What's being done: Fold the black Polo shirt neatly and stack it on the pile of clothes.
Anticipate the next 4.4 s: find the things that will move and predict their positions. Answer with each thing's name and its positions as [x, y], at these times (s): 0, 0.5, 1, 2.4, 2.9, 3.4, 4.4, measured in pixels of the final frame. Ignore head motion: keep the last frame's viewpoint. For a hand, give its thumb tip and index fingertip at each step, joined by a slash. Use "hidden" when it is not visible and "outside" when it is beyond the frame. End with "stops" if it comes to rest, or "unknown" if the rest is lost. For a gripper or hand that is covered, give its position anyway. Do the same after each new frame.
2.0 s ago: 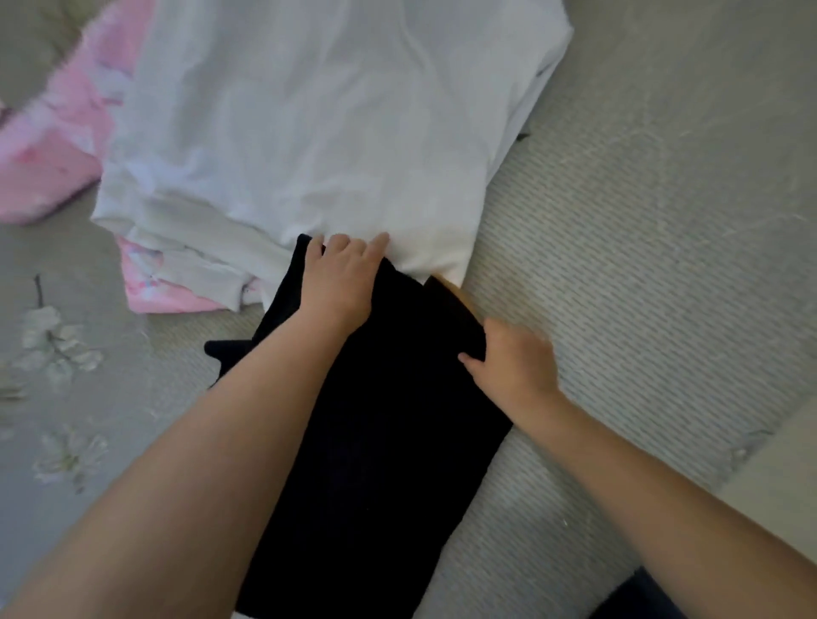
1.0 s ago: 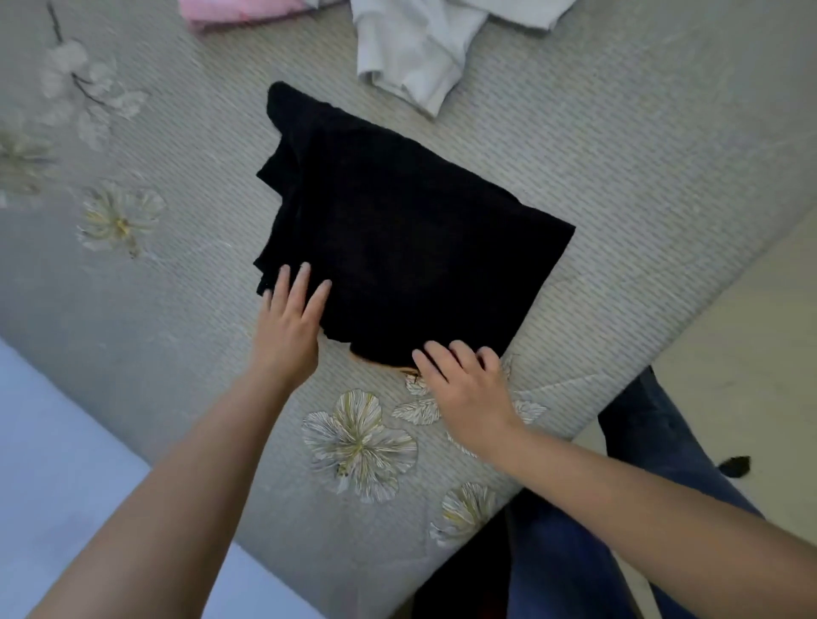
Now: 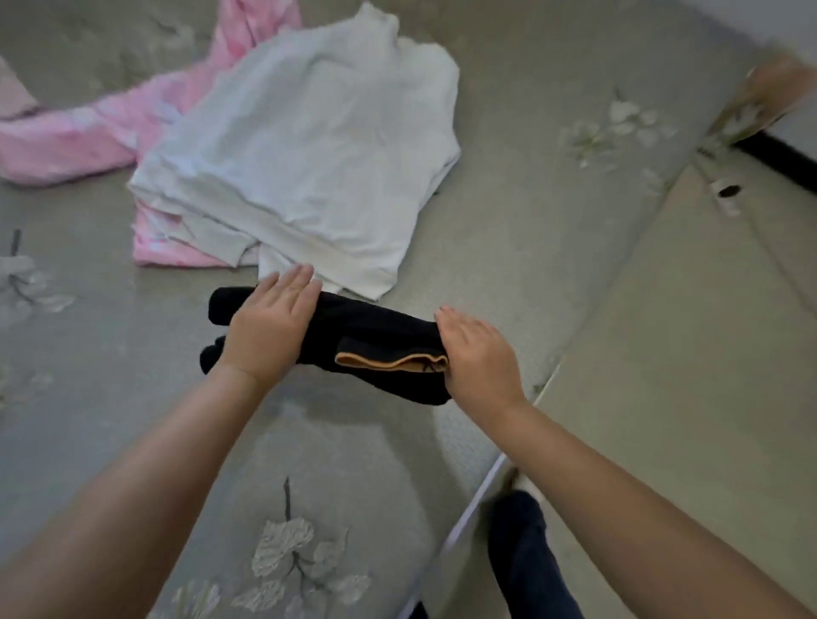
black polo shirt with orange collar trim: [351, 342] outside outside outside outside outside outside
left hand: [278, 307]/[296, 286] outside outside outside outside outside outside
right hand: [461, 372]/[444, 325] outside outside outside outside outside outside

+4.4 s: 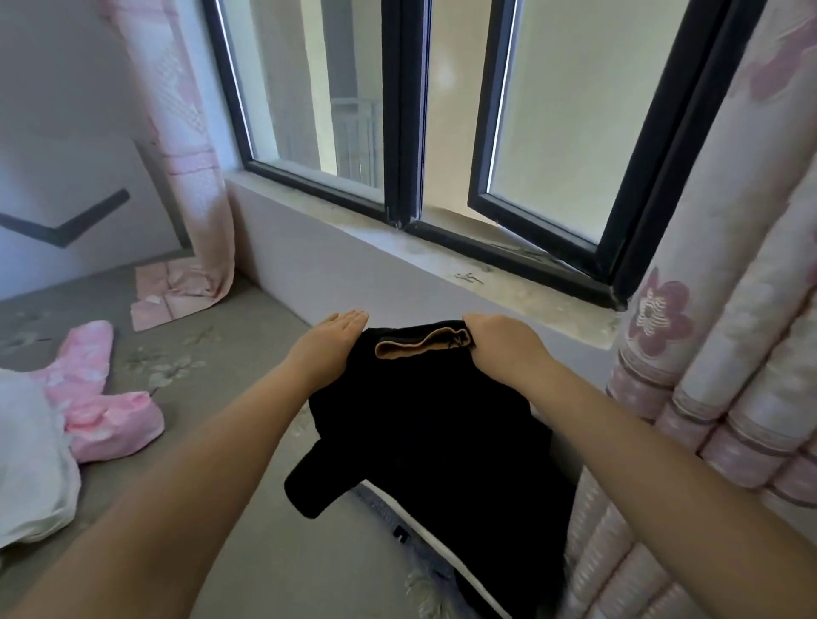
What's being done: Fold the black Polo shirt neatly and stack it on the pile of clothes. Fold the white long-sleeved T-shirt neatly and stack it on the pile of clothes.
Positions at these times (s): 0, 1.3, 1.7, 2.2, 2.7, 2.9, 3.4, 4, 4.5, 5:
black polo shirt with orange collar trim: [415, 408] [429, 390] stops
white long-sleeved T-shirt: [25, 453] [25, 453] [25, 453] [25, 453] [14, 513] outside outside outside outside outside
left hand: [341, 336]/[363, 301] [169, 561]/[163, 525] outside outside outside outside outside outside unknown
right hand: [471, 334]/[469, 338] [244, 521]/[240, 483] outside [32, 593]/[41, 568] [41, 528]/[53, 524] [6, 596]/[26, 591] outside outside outside unknown

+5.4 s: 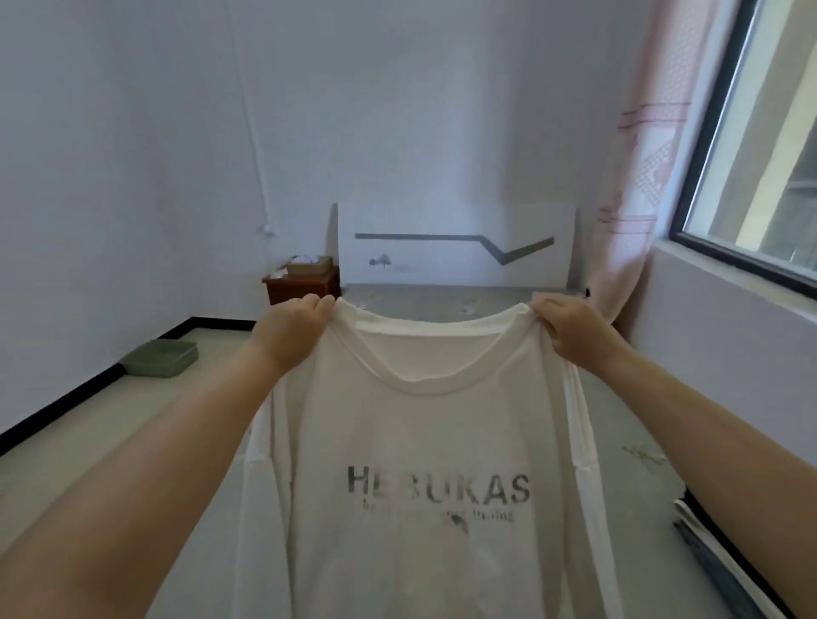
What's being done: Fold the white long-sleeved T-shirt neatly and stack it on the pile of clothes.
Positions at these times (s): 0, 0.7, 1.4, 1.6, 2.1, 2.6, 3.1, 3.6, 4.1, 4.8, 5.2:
white long-sleeved T-shirt: [431, 504] [406, 465] [414, 523] [415, 527] [409, 529] [391, 538] [390, 526] [411, 521] [419, 500] [402, 494] [402, 486]
left hand: [290, 350]/[307, 328] [360, 375]/[354, 379] [383, 534]/[378, 518] [383, 539]/[376, 531] [324, 596]/[303, 581] outside [320, 585]/[321, 583] [367, 490]/[376, 480] [365, 449]/[350, 456] [370, 476]/[359, 476] [357, 478]/[339, 482]
right hand: [557, 325]/[538, 312] [487, 379]/[480, 383] [422, 539]/[429, 537] [425, 549]/[431, 543] [422, 547]/[427, 528] outside [463, 529]/[467, 538] [474, 551]/[470, 557] [487, 508]/[494, 519] [470, 465]/[468, 472] [473, 473]/[470, 472]

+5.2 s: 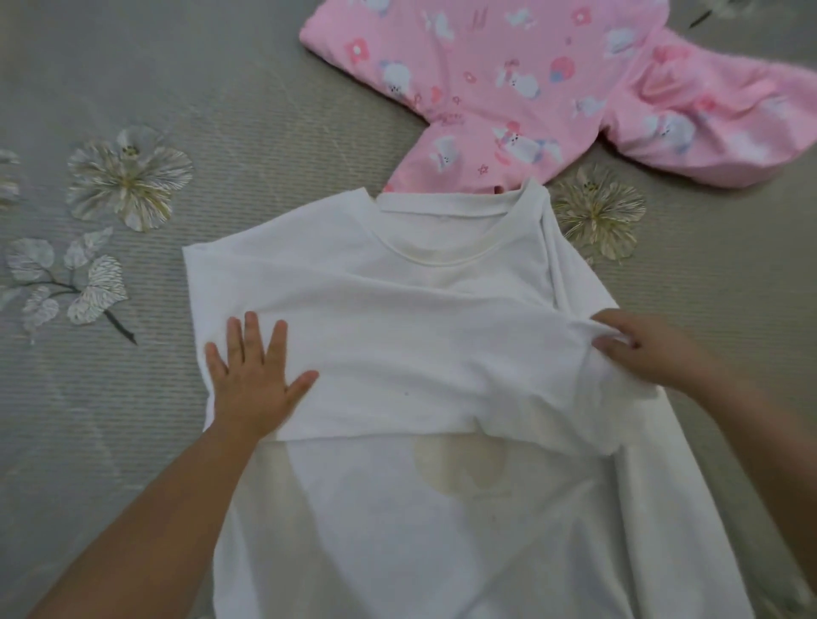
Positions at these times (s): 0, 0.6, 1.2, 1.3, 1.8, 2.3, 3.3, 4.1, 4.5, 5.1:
white long-sleeved T-shirt: [440, 428] [469, 450] [483, 448] [496, 437] [519, 436] [515, 433] [516, 436] [463, 417] [474, 460] [419, 505]
left hand: [318, 369]/[278, 325] [382, 397]/[373, 351] [601, 413]/[600, 345] [610, 410]/[604, 342] [642, 417]/[594, 333] [544, 242]/[515, 209] [583, 374]/[560, 337] [573, 368]/[559, 325] [493, 426]/[486, 378] [90, 581]/[79, 526]
right hand: [592, 340]/[580, 328] [651, 501]/[676, 508] outside outside outside [642, 320]/[650, 305] [645, 313]/[670, 295] [714, 562]/[737, 514] outside [207, 484]/[234, 448]

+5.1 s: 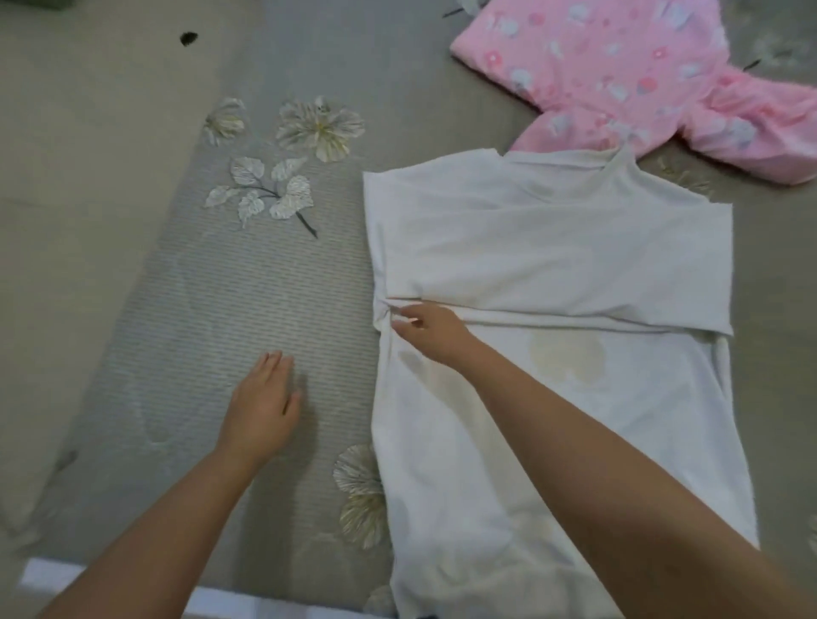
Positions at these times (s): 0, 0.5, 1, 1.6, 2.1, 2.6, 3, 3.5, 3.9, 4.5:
white long-sleeved T-shirt: [555, 351] [547, 349] [554, 365] [561, 423] [578, 426] [602, 440] [588, 415] [612, 449] [671, 521] [666, 383]
left hand: [294, 385]/[284, 349] [396, 304]/[390, 274] [407, 418]/[399, 377] outside/[492, 554] [524, 615]/[490, 545] outside/[409, 607] outside/[395, 581] outside outside [434, 302]/[441, 241]
right hand: [392, 320]/[398, 312] [464, 391]/[479, 347] [467, 391]/[479, 347] outside/[640, 599] [727, 594]/[697, 538] outside [722, 608]/[722, 551] outside outside outside

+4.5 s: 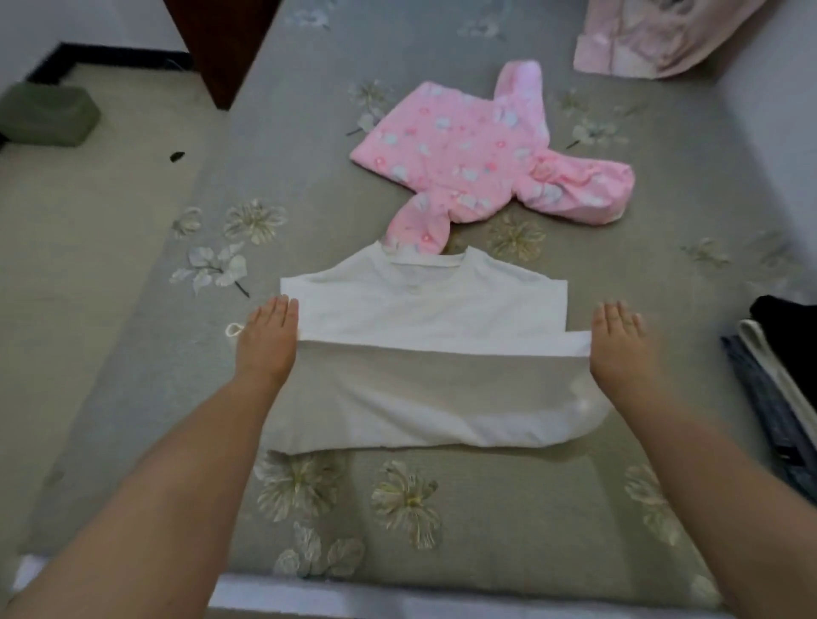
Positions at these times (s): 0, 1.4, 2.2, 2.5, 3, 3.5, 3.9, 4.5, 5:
white long-sleeved T-shirt: [428, 357] [429, 315] [455, 375] [462, 392] [495, 417] [453, 404] [385, 399] [378, 395] [376, 390]
left hand: [280, 322]/[285, 287] [415, 389]/[399, 360] [399, 454]/[410, 438] [491, 447]/[473, 444] [578, 374]/[608, 370] [470, 353]/[459, 358] [330, 366]/[324, 364] [282, 401]/[306, 378] [314, 380]/[331, 375]
right hand: [608, 333]/[608, 298] [558, 351]/[571, 361] [612, 449]/[619, 470] [621, 453]/[619, 479] [600, 449]/[601, 455] [466, 438]/[465, 433] [301, 496]/[306, 474] [272, 456]/[330, 428] [321, 457]/[350, 423]

